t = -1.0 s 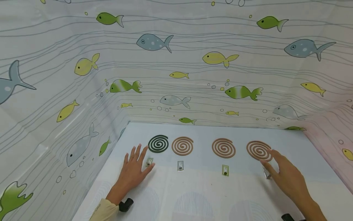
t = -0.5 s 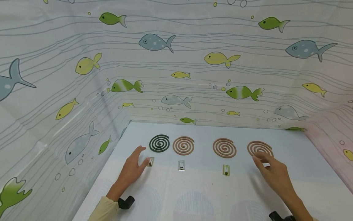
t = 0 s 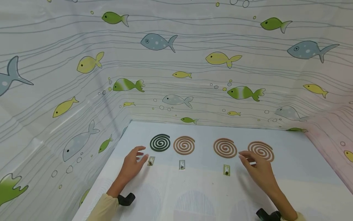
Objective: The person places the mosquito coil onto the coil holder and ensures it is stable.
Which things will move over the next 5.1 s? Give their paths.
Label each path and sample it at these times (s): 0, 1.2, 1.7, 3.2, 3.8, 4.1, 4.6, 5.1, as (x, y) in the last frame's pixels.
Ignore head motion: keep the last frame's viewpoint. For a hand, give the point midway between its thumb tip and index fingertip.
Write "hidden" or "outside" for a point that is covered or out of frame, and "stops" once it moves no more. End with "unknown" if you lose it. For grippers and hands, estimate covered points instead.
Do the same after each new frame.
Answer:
left hand: (143, 152) (141, 150) (140, 149) (140, 144) (142, 143) (145, 143) (146, 145) (148, 144)
right hand: (237, 155) (203, 153) (187, 153) (165, 149) (158, 147) (159, 147) (163, 145) (164, 145)

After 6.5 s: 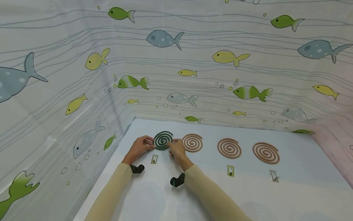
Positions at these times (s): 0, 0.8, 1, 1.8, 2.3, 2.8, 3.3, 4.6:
dark green mosquito coil: (163, 140) (162, 140) (160, 140) (160, 140) (159, 141) (159, 142) (159, 143) (157, 146)
right hand: (167, 142) (166, 142) (164, 142) (160, 140) (159, 141) (158, 142) (159, 142) (156, 146)

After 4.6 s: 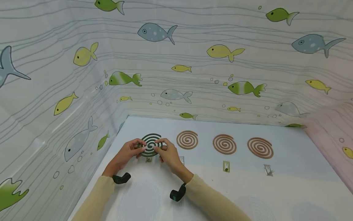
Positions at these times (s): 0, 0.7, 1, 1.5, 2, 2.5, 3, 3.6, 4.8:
dark green mosquito coil: (152, 145) (150, 149) (150, 149) (149, 151) (150, 154) (149, 157) stops
left hand: (142, 148) (140, 152) (141, 152) (140, 155) (141, 158) stops
right hand: (150, 145) (148, 149) (149, 150) (148, 152) (148, 155) (147, 158) (147, 158) (146, 158) (144, 158)

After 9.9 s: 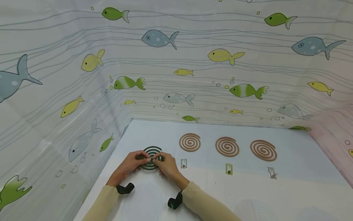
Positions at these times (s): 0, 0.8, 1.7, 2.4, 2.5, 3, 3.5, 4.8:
left hand: (146, 160) (146, 159) (147, 160) (145, 160) (144, 160) (142, 160) (138, 158) (148, 149)
right hand: (149, 161) (148, 160) (149, 161) (149, 160) (150, 161) (150, 160) (154, 158) (169, 148)

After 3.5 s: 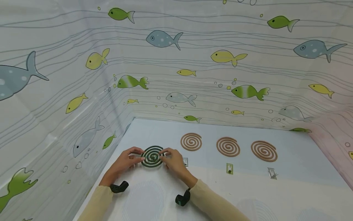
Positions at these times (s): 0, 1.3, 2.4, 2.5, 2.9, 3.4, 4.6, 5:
left hand: (140, 156) (151, 147) (170, 143) (172, 142) (176, 140) (178, 139) (181, 141) (183, 142)
right hand: (156, 156) (171, 146) (185, 142) (187, 141) (191, 140) (195, 139) stops

